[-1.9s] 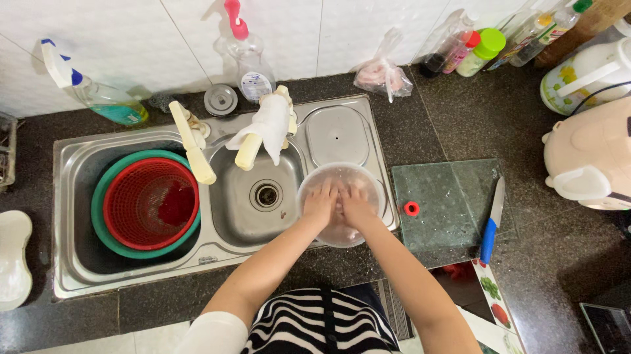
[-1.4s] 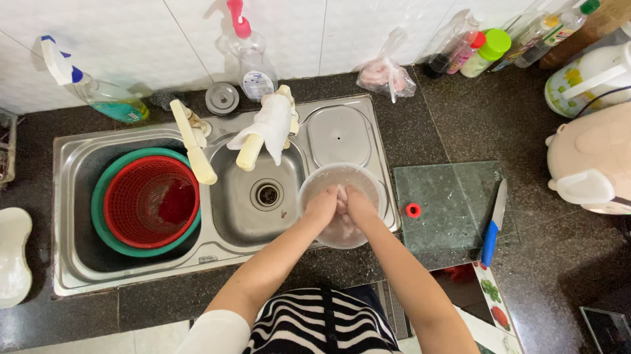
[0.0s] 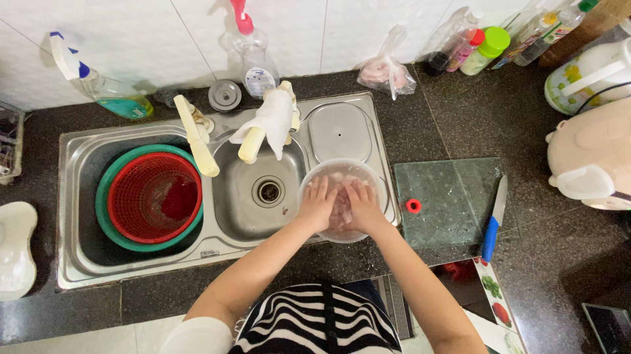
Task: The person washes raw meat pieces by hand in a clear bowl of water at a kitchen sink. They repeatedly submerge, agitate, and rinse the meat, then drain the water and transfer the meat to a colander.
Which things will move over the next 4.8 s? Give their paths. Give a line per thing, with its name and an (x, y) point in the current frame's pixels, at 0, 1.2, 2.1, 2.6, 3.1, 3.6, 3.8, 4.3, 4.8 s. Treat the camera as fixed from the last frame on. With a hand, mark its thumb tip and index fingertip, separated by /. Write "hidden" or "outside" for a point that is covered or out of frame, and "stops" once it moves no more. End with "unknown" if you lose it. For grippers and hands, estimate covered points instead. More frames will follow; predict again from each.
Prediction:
bunch of raw meat pieces: (341, 205) (343, 197) (339, 201) (343, 193) (348, 192) (354, 187) (354, 189) (305, 199) hidden
left hand: (322, 217)/(334, 188) (327, 178)/(342, 183) (328, 181)/(339, 184) (326, 182)/(344, 181) (335, 174)/(345, 172) (361, 200)/(357, 186) (359, 204)/(354, 188) (321, 193)/(315, 179) (282, 191)/(276, 194)
right hand: (346, 230)/(347, 184) (359, 183)/(348, 180) (358, 183)/(336, 175) (384, 173)/(371, 162) (367, 181)/(339, 172) (362, 183)/(345, 178) (356, 181)/(344, 177) (317, 181)/(299, 176) (283, 189)/(283, 199)

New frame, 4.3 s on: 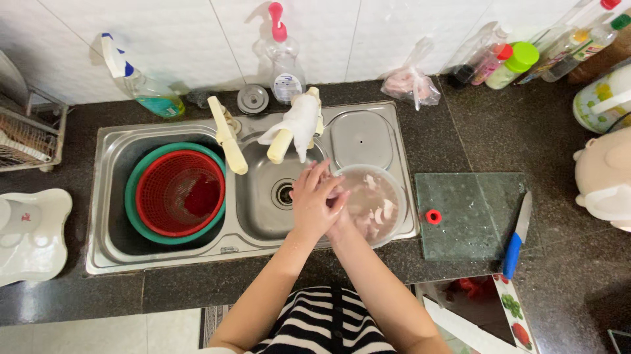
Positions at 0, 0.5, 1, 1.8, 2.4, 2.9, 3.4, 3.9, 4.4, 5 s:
left hand: (345, 194)/(340, 179) (306, 190)/(301, 192) (307, 195)/(302, 195) (317, 199)/(312, 195) (313, 193)/(309, 194) (314, 193)/(309, 195) (314, 194)/(310, 194) (313, 197)/(307, 196) (311, 200)/(304, 201) (334, 206)/(332, 184)
right hand: (339, 183)/(321, 177) (305, 189)/(304, 199) (303, 193)/(301, 198) (303, 198)/(291, 189) (304, 190)/(303, 198) (309, 190)/(307, 198) (310, 189)/(304, 195) (304, 192)/(303, 198) (299, 194)/(302, 199) (329, 187)/(319, 187)

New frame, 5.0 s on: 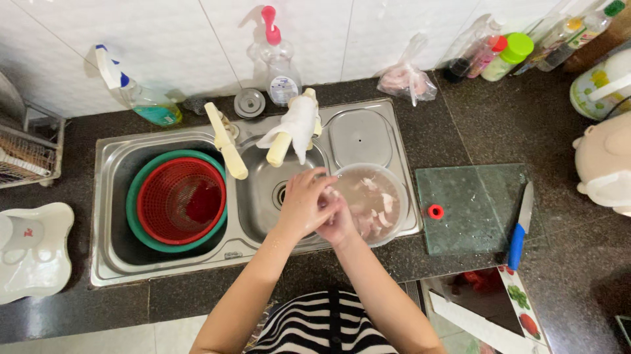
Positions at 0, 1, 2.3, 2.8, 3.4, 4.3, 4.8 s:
bunch of raw meat pieces: (326, 200) (410, 208) (335, 186) (292, 198) (295, 207) (291, 203) (296, 210)
left hand: (335, 205)/(331, 183) (380, 229)/(380, 212) (340, 183)/(337, 166) (303, 205)/(290, 200) (300, 202)/(293, 196) stops
right hand: (329, 186)/(319, 187) (429, 196)/(415, 187) (337, 178)/(324, 176) (298, 175)/(283, 179) (290, 182)/(281, 183) (306, 172)/(274, 176) (289, 180)/(280, 181)

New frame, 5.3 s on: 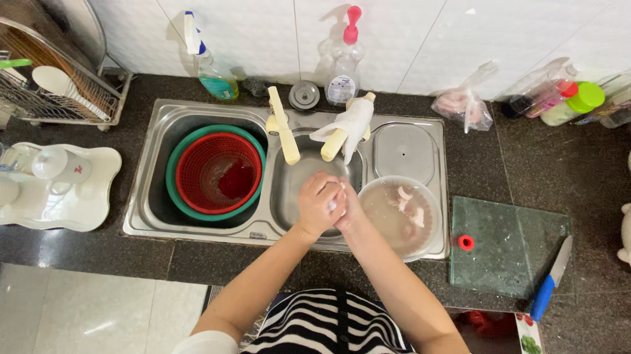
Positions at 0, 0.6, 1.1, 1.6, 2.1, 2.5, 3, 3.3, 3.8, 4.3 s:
bunch of raw meat pieces: (333, 203) (325, 198) (323, 199) (340, 195) (394, 208) (465, 233) (469, 240) (464, 234) (457, 231) (427, 221)
left hand: (343, 191)/(339, 190) (332, 189)/(336, 186) (332, 188)/(333, 190) (354, 201)/(349, 179) (358, 176)/(360, 172) (414, 219)/(414, 195) (421, 231)/(431, 217) (416, 239)/(408, 237) (405, 234)/(406, 235) (345, 180)/(350, 183)
right hand: (335, 179)/(324, 178) (339, 171)/(329, 173) (337, 178)/(327, 182) (344, 183)/(333, 180) (405, 194)/(392, 191) (481, 223)/(474, 215) (483, 229)/(478, 223) (478, 225)/(473, 219) (469, 221)/(463, 214) (438, 210)/(433, 206)

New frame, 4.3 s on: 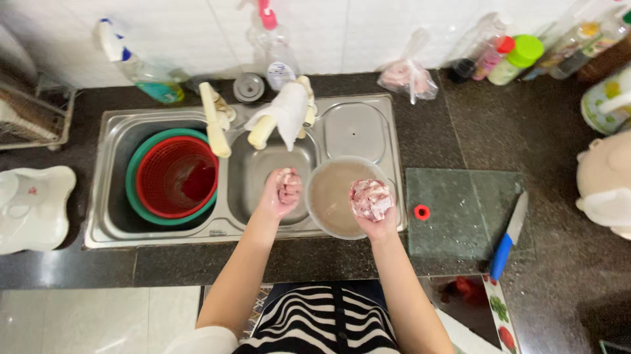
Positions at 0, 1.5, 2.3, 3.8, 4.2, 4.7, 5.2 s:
bunch of raw meat pieces: (372, 199) (324, 196) (314, 186) (344, 191) (366, 196) (393, 200) (401, 202)
left hand: (286, 169)/(290, 172) (246, 167)/(248, 172) (334, 198)/(330, 192) (323, 185)/(319, 152) (329, 168)/(339, 162) (344, 186)/(343, 171) (352, 188)/(354, 186)
right hand: (382, 186)/(376, 182) (332, 180)/(321, 177) (324, 175)/(319, 175) (357, 171)/(352, 174) (378, 176)/(379, 179) (406, 183)/(411, 192) (414, 185)/(421, 196)

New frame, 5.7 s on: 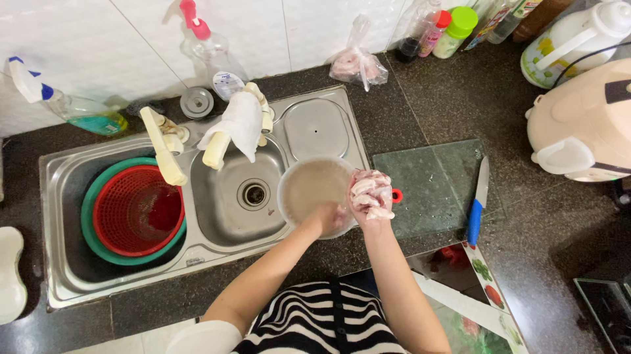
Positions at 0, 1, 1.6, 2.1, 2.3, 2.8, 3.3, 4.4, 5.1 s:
clear plastic bowl: (320, 197) (320, 197) (319, 197) (312, 199) (302, 200) (270, 196) (272, 191) (330, 197) (325, 196)
bunch of raw meat pieces: (372, 195) (356, 198) (362, 199) (367, 202) (363, 200) (349, 198) (346, 199) (357, 193) (326, 197)
left hand: (341, 220)/(339, 213) (237, 188)/(245, 202) (293, 208)/(289, 219) (283, 217)/(288, 219) (279, 222)/(282, 224) (271, 225)/(268, 228) (273, 223)/(286, 225) (302, 216)/(306, 224) (321, 193)/(315, 181)
right hand: (385, 177)/(382, 178) (363, 175)/(369, 185) (372, 180)/(374, 187) (376, 180)/(377, 187) (372, 178)/(372, 186) (357, 177)/(356, 183) (355, 176)/(351, 181) (374, 168)/(365, 172) (367, 199)/(379, 190)

